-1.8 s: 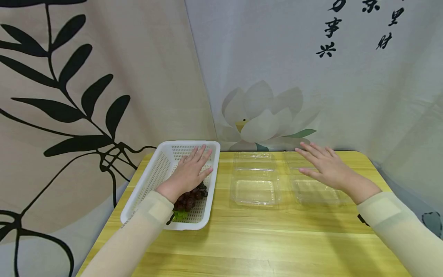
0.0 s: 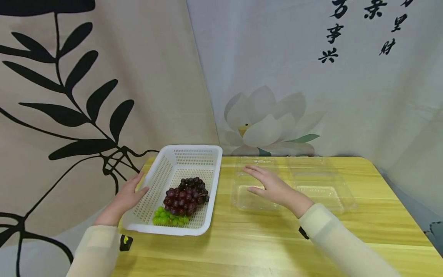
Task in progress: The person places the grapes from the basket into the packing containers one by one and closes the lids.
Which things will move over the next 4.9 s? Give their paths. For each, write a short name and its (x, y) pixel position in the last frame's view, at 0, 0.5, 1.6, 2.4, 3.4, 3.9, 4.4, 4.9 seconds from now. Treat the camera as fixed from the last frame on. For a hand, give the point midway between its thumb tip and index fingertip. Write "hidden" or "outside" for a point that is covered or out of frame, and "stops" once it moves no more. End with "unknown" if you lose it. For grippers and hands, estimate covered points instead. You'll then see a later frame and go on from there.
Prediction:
bunch of red grapes: (182, 202) (182, 202) (177, 202) (177, 200) (192, 178) (222, 169) (235, 171) (249, 174)
left hand: (144, 178) (134, 186) stops
right hand: (241, 178) (207, 191) (168, 200) (173, 200) (189, 181) (218, 172) (232, 174) (247, 178)

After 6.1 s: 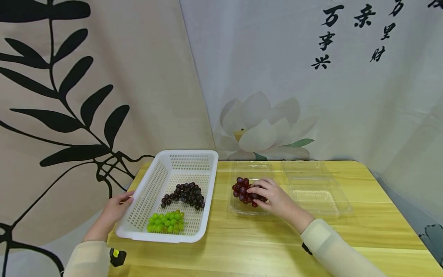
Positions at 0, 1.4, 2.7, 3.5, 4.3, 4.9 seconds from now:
left hand: (130, 194) (130, 194) (128, 193) (202, 179) (230, 187) (225, 195)
right hand: (247, 197) (248, 203) (253, 203) (271, 171) (271, 173) (269, 169)

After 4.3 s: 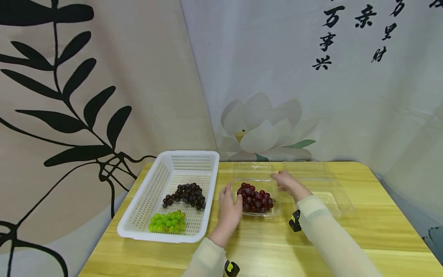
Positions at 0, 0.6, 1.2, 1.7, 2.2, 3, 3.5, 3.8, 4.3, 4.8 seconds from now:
left hand: (231, 187) (226, 196) (226, 196) (226, 196) (225, 195) (223, 192) (227, 196) stops
right hand: (272, 174) (270, 170) (272, 161) (273, 155) (275, 166) (276, 192) (276, 196) (275, 203) (273, 213) (272, 212)

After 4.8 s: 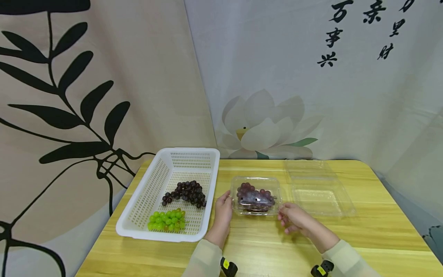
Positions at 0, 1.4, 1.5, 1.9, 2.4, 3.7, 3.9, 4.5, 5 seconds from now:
bunch of red grapes: (255, 198) (255, 198) (255, 198) (255, 196) (254, 197) (255, 195) (255, 195) (254, 187) (253, 184)
clear plastic clamshell container: (255, 196) (256, 196) (256, 196) (256, 196) (255, 195) (256, 194) (256, 193) (254, 186) (254, 182)
left hand: (226, 193) (225, 193) (225, 193) (226, 197) (228, 203) (227, 199) (227, 198) (227, 191) (227, 187)
right hand: (274, 211) (275, 187) (276, 187) (276, 187) (274, 185) (277, 196) (278, 196) (276, 189) (274, 184)

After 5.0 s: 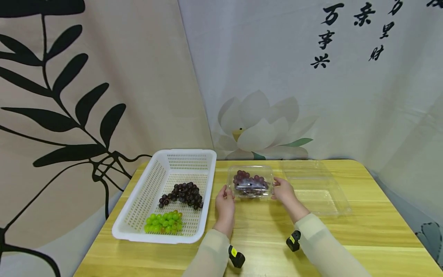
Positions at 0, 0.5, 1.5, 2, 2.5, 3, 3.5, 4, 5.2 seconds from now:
bunch of dark purple grapes: (184, 195) (184, 195) (184, 195) (184, 195) (184, 195) (184, 195) (186, 194) (187, 195) (188, 185)
clear plastic clamshell container: (316, 195) (316, 195) (316, 195) (316, 195) (316, 195) (316, 195) (316, 195) (313, 198) (304, 199)
left hand: (223, 187) (228, 195) (239, 202) (207, 180) (185, 174) (185, 183) (185, 190) (184, 192) (182, 178)
right hand: (270, 184) (272, 186) (322, 178) (338, 185) (336, 191) (336, 191) (336, 191) (335, 191) (326, 193)

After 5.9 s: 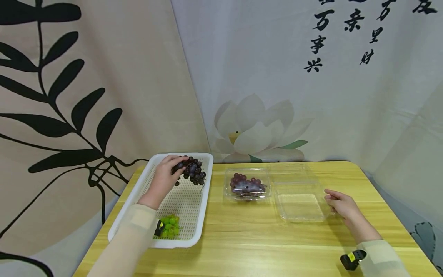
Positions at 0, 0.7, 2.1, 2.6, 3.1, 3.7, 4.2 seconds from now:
bunch of dark purple grapes: (190, 169) (218, 164) (276, 175) (288, 173) (300, 178) (307, 192) (310, 202)
left hand: (184, 163) (209, 157) (268, 167) (280, 167) (289, 170) (301, 185) (306, 193)

